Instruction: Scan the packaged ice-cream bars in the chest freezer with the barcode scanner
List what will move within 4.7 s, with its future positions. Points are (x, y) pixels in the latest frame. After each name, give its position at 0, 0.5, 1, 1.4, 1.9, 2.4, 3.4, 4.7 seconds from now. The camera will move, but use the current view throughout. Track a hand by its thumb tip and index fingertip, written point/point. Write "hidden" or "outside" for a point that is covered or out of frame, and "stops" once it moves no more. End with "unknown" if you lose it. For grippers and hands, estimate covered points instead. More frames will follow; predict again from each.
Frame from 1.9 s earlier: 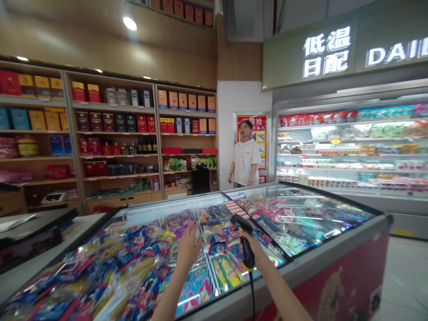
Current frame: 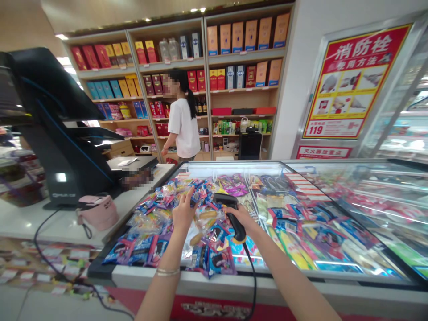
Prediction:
left hand: (196, 202)/(191, 188) (196, 201)/(191, 189) (197, 202)/(195, 190) (197, 203)/(197, 190) (198, 197)/(184, 188) (196, 197)/(191, 195) (201, 201)/(198, 188) (201, 202)/(202, 189)

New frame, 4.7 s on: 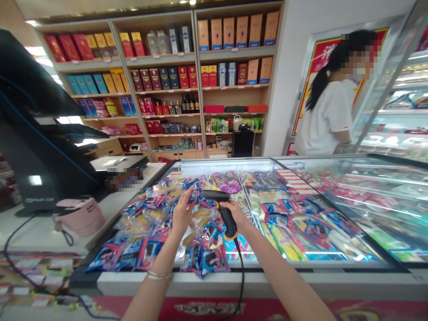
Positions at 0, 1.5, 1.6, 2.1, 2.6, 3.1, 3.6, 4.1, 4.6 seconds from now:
black and yellow barcode scanner: (225, 211) hidden hidden (340, 227) (338, 226) (299, 222) (245, 222) (243, 222) (241, 222)
blue and pink ice-cream packet: (192, 195) (276, 206) (278, 203) (281, 202) (281, 202) hidden hidden hidden hidden
yellow ice-cream bar in clear wrapper: hidden hidden hidden hidden hidden hidden (198, 217) (200, 211) (194, 204)
left hand: (194, 201)/(194, 187) (283, 213)/(277, 199) (282, 211)/(277, 198) unknown

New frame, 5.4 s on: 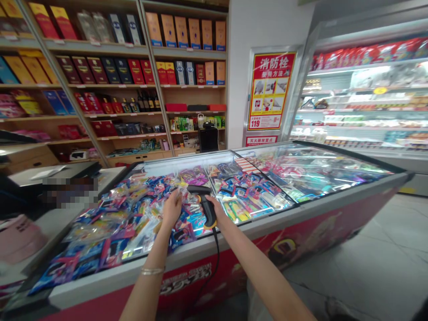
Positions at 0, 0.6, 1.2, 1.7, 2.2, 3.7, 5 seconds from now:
black and yellow barcode scanner: (207, 205) (205, 205) (221, 199) (267, 195) (266, 194) (205, 207) (200, 205)
yellow ice-cream bar in clear wrapper: (180, 195) (180, 195) (183, 188) (223, 178) (235, 191) hidden hidden
yellow ice-cream bar in clear wrapper: hidden hidden hidden hidden hidden (155, 209) (160, 191)
left hand: (180, 196)/(181, 189) (181, 196)/(180, 191) (187, 190)/(187, 184) (232, 185)/(220, 175) (243, 191)/(238, 183) (161, 213)/(154, 205) (161, 187)/(158, 188)
right hand: (206, 195)/(201, 203) (205, 196)/(199, 203) (219, 191)/(214, 196) (266, 189)/(261, 191) (263, 187)/(260, 188) (196, 201)/(197, 201) (196, 197)/(195, 203)

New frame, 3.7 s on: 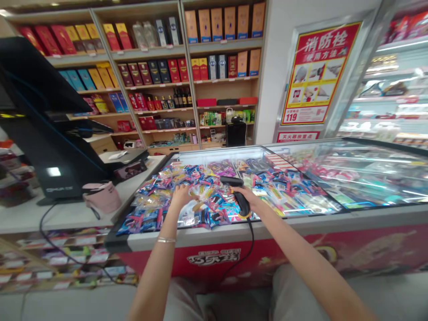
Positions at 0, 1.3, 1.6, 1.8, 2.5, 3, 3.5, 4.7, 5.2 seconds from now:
black and yellow barcode scanner: (239, 195) (234, 193) (238, 188) (239, 188) (240, 187) (240, 187) (251, 185) (312, 195) (299, 190)
yellow ice-cream bar in clear wrapper: (192, 192) (197, 176) (209, 177) (210, 175) (210, 176) (210, 175) (211, 171) (274, 193) (263, 202)
left hand: (197, 195)/(191, 188) (198, 173)/(196, 174) (212, 178)/(203, 182) (211, 178)/(202, 184) (212, 179)/(204, 185) (212, 179)/(204, 185) (211, 176)/(204, 180) (279, 195)/(274, 185) (231, 177)/(226, 166)
right hand: (231, 188)/(231, 188) (230, 185)/(228, 191) (235, 181)/(231, 184) (236, 180)/(232, 182) (237, 180)/(234, 181) (237, 180)/(234, 182) (249, 176)/(246, 178) (306, 185)/(304, 186) (294, 183)/(292, 184)

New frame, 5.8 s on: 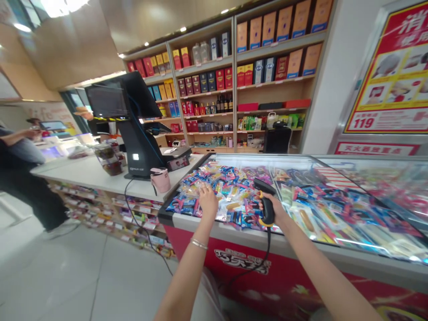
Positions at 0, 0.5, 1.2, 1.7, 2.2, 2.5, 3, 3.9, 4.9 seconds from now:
black and yellow barcode scanner: (267, 202) (270, 194) (269, 196) (270, 197) (270, 196) (269, 195) (269, 197) (269, 196) (397, 229)
yellow ice-cream bar in clear wrapper: (200, 189) (232, 174) (230, 180) (233, 183) (234, 181) (236, 179) (238, 180) (237, 180) (326, 212)
left hand: (214, 194)/(211, 185) (233, 171)/(234, 170) (236, 178)/(231, 178) (234, 176)/(231, 175) (238, 179)/(235, 173) (240, 181)/(237, 175) (240, 183)/(240, 178) (239, 180)/(237, 174) (332, 215)/(317, 197)
right hand: (261, 193)/(259, 195) (268, 187)/(264, 189) (268, 188)/(266, 193) (269, 187)/(265, 195) (270, 186)/(265, 190) (268, 187)/(263, 192) (268, 186)/(262, 192) (269, 186)/(264, 192) (381, 213)/(380, 210)

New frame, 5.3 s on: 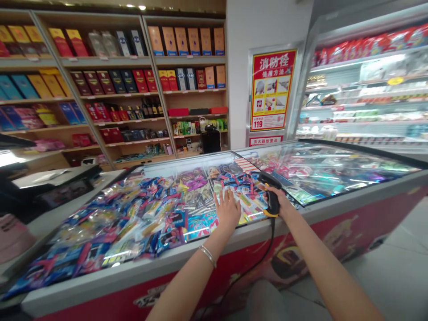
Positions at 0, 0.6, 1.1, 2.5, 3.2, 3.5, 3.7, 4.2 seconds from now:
black and yellow barcode scanner: (272, 195) (228, 194) (185, 201) (180, 204) (188, 200) (237, 195) (260, 196) (275, 195)
yellow ice-cream bar in clear wrapper: hidden hidden (124, 194) (146, 189) (147, 188) (196, 181) (215, 183) (234, 203)
left hand: (239, 200)/(233, 189) (165, 184)/(159, 177) (130, 198)/(129, 198) (153, 191)/(150, 190) (155, 189)/(153, 187) (198, 186)/(193, 178) (218, 189)/(211, 179) (233, 200)/(233, 188)
right hand: (264, 187)/(262, 185) (221, 187)/(220, 187) (180, 193)/(176, 200) (174, 197)/(173, 201) (187, 190)/(183, 196) (231, 186)/(230, 189) (250, 186)/(252, 189) (268, 186)/(270, 186)

